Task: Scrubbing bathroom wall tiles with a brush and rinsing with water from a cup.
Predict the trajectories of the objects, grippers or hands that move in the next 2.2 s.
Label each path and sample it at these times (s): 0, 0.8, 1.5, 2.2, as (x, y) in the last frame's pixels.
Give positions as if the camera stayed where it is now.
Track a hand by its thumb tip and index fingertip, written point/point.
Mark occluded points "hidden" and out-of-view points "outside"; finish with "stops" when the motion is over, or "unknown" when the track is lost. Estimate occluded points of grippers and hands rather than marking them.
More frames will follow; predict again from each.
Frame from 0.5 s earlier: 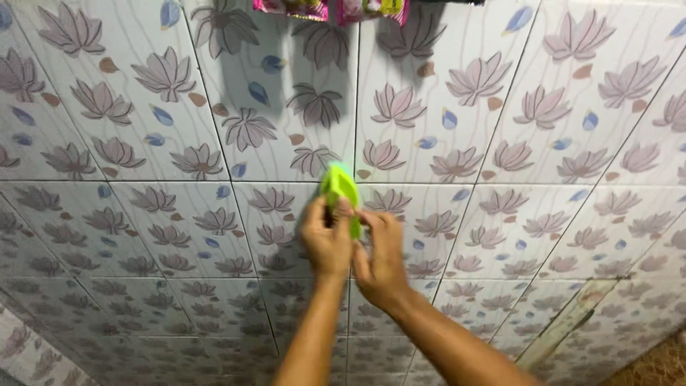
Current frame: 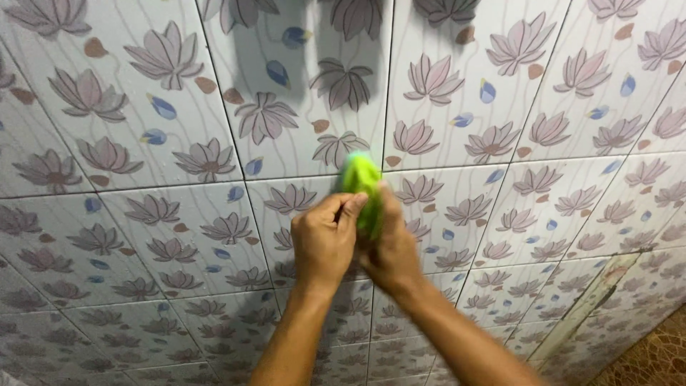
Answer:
lime green scrub brush: (363, 191) (402, 224) (429, 232) (397, 273)
left hand: (357, 197)/(348, 193) (353, 237)/(344, 207) (352, 251)/(347, 230) (349, 274)/(348, 256)
right hand: (363, 232)/(393, 184) (390, 251)/(417, 214) (418, 242)/(434, 225) (389, 278)/(387, 271)

